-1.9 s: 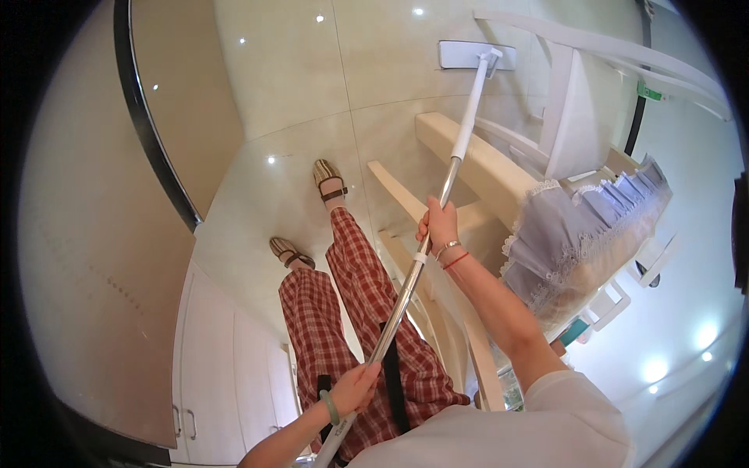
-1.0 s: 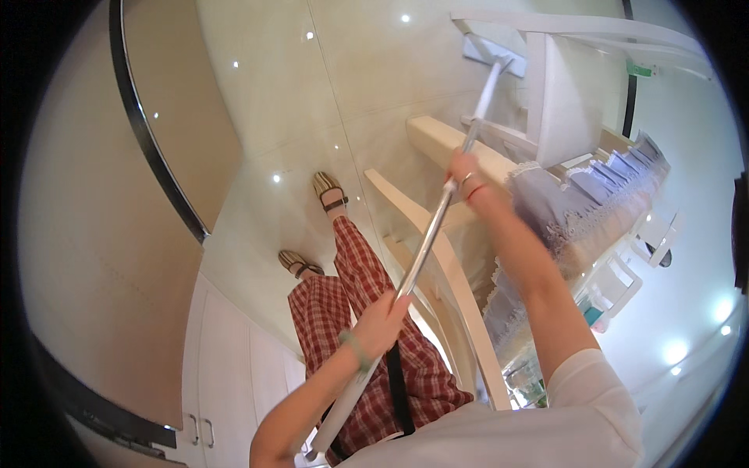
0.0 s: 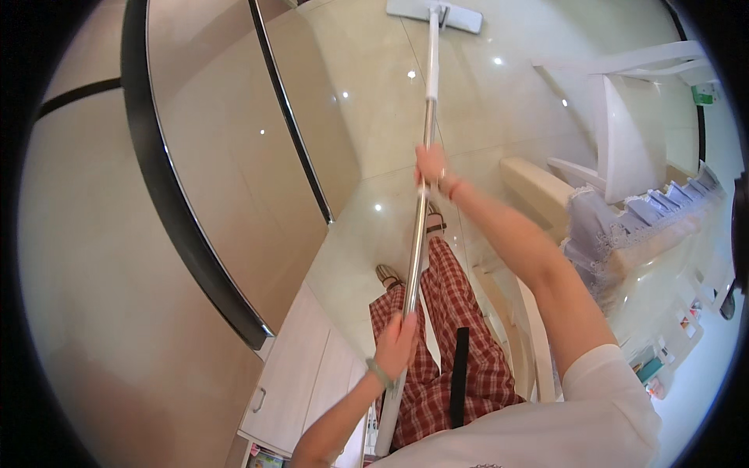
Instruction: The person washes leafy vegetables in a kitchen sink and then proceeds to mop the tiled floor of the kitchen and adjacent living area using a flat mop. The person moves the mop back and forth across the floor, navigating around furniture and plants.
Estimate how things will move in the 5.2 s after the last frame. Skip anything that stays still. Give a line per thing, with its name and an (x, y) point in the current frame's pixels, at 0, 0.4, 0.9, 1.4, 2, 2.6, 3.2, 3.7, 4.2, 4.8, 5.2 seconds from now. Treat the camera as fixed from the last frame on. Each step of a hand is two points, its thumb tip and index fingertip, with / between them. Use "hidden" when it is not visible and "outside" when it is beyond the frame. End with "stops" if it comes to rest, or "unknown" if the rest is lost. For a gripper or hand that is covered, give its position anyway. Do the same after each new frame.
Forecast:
flat mop with white and silver handle: (431, 103) (414, 163) (398, 314) (396, 341) (416, 308) (430, 362) (474, 327) (447, 355) (399, 382) (423, 323) (434, 305)
left hand: (413, 314)/(414, 329) (397, 349)/(402, 366) (392, 431)/(393, 438) (401, 441)/(403, 449) (419, 410)/(418, 414) (416, 451)/(416, 454) (440, 414)/(437, 414) (419, 440)/(418, 443) (421, 466)/(418, 465) (429, 422)/(429, 428) (424, 412)/(423, 413)
right hand: (416, 151)/(417, 163) (400, 198)/(404, 205) (390, 337)/(397, 336) (395, 364)/(401, 361) (414, 317)/(418, 328) (422, 381)/(423, 383) (468, 326)/(467, 334) (438, 361)/(439, 367) (399, 402)/(404, 404) (423, 338)/(426, 341) (433, 307)/(434, 316)

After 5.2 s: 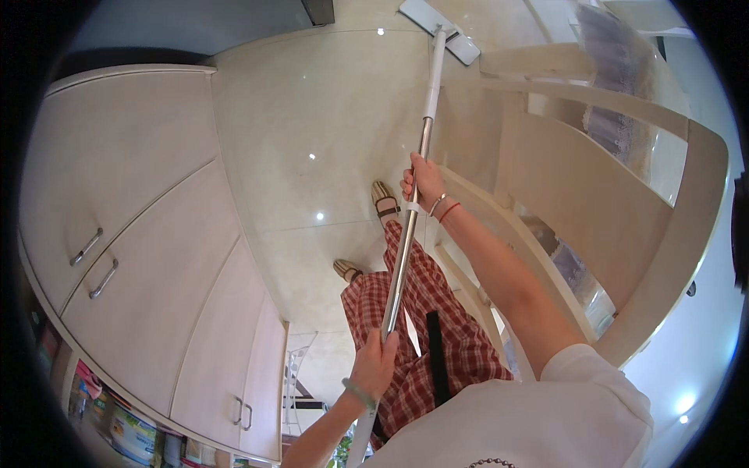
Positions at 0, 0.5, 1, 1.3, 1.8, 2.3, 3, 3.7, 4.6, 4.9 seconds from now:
flat mop with white and silver handle: (428, 121) (338, 230) (319, 200) (296, 200) (353, 339) (275, 243) (341, 343) (317, 300) (294, 236) (343, 307)
left hand: (393, 338)/(386, 345) (375, 438)/(368, 427) (361, 387)/(367, 399) (349, 370)/(359, 380) (404, 452)/(407, 454) (354, 373)/(365, 380) (407, 455)/(416, 464) (379, 420)/(388, 430) (361, 378)/(367, 391) (372, 436)/(381, 446)
right hand: (413, 153)/(412, 170) (330, 277)/(334, 288) (322, 241)/(333, 249) (305, 231)/(315, 238) (359, 370)/(368, 370) (303, 249)/(311, 264) (350, 376)/(359, 374) (332, 325)/(343, 330) (316, 249)/(325, 263) (346, 336)/(353, 338)

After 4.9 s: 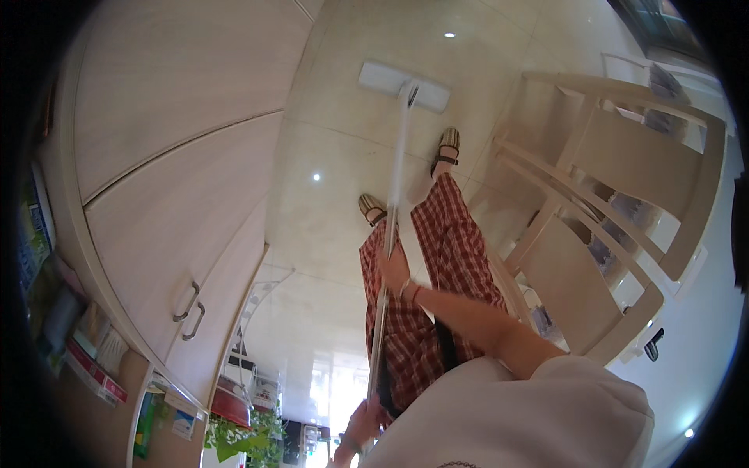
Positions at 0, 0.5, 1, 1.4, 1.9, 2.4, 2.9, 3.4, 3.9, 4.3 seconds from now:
flat mop with white and silver handle: (392, 208) (412, 167) (499, 73) (400, 239) (497, 84) (457, 149) (482, 157) (500, 158) (519, 143) (535, 133)
left hand: (374, 395)/(380, 413) (386, 364)/(389, 388) (472, 226)/(469, 253) (380, 413)/(385, 432) (481, 257)/(479, 284) (420, 376)/(428, 404) (411, 348)/(409, 377) (418, 301)/(409, 316) (438, 226)/(423, 244) (472, 171)/(455, 182)
right hand: (374, 252)/(380, 259) (393, 216)/(398, 223) (474, 107)/(472, 115) (382, 282)/(387, 282) (470, 121)/(471, 134) (435, 189)/(436, 196) (460, 188)/(462, 195) (477, 178)/(477, 184) (498, 164)/(496, 172) (519, 157)/(516, 162)

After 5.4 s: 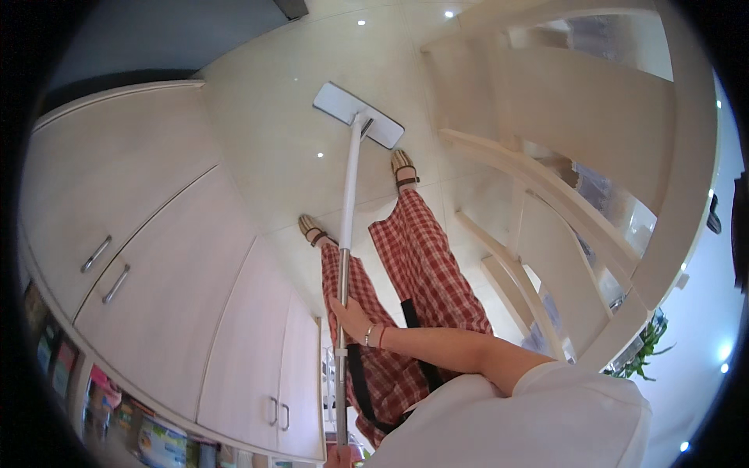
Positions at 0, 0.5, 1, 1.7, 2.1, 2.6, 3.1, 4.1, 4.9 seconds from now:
flat mop with white and silver handle: (344, 250) (361, 180) (375, 318) (376, 226) (410, 305) (441, 296) (450, 277) (438, 309) (476, 239)
left hand: (351, 455)/(344, 448) (386, 365)/(391, 376) (394, 439)/(399, 445) (414, 358)/(419, 365) (417, 426)/(419, 435) (420, 421)/(415, 433) (420, 405)/(420, 412) (399, 434)/(401, 436) (427, 328)/(420, 342)
right hand: (332, 297)/(336, 306) (362, 213)/(368, 229) (375, 347)/(382, 353) (388, 233)/(393, 250) (405, 334)/(411, 336) (431, 326)/(437, 331) (447, 300)/(448, 310) (425, 336)/(426, 342) (481, 242)/(482, 247)

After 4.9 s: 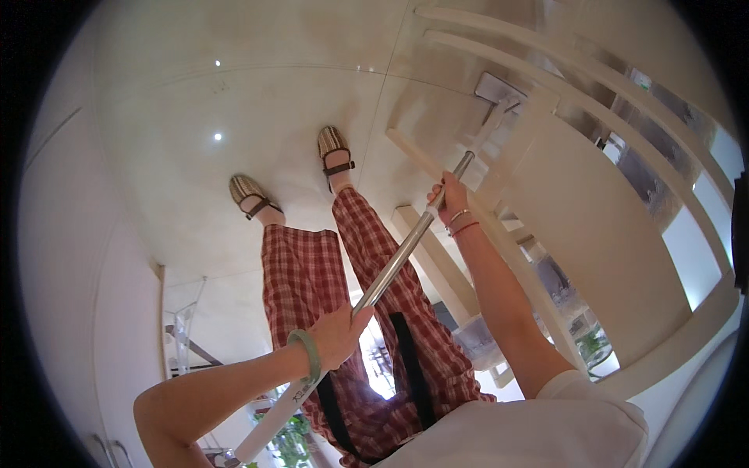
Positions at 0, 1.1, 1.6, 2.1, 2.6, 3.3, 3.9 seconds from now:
flat mop with white and silver handle: (468, 157) (309, 290) (287, 304) (347, 283) (269, 337) (330, 371) (255, 352)
left hand: (374, 309)/(354, 335) outside outside (360, 459)/(357, 458) (365, 448)/(370, 449) (387, 429)/(394, 432) (354, 405)/(365, 410)
right hand: (443, 171)/(442, 180) (271, 335)/(273, 354) (276, 349)/(280, 351) (326, 313)/(329, 322) (283, 353)/(290, 354) (343, 387)/(349, 384) (275, 340)/(289, 347)

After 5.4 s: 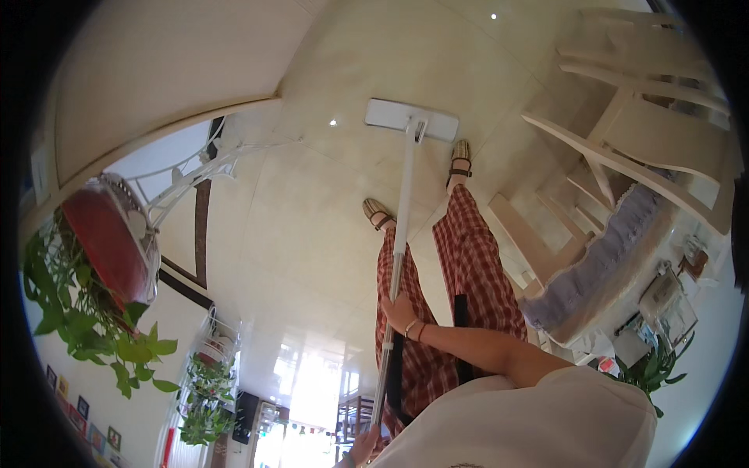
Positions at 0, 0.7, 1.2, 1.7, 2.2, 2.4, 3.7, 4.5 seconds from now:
flat mop with white and silver handle: (398, 255) (494, 110) (400, 258) (510, 112) (494, 159) (529, 137) (430, 232) (555, 194)
left hand: (375, 416)/(380, 436) (439, 283)/(431, 308) (357, 418)/(358, 439) (453, 288)/(445, 319) (420, 369)/(423, 401) (457, 317)/(462, 354) (352, 409)/(355, 431) (490, 305)/(481, 327)
right hand: (383, 293)/(389, 297) (457, 145)/(462, 148) (376, 299)/(387, 298) (477, 145)/(479, 155) (463, 199)/(471, 205) (493, 174)/(500, 182) (397, 267)/(405, 270) (528, 212)/(526, 219)

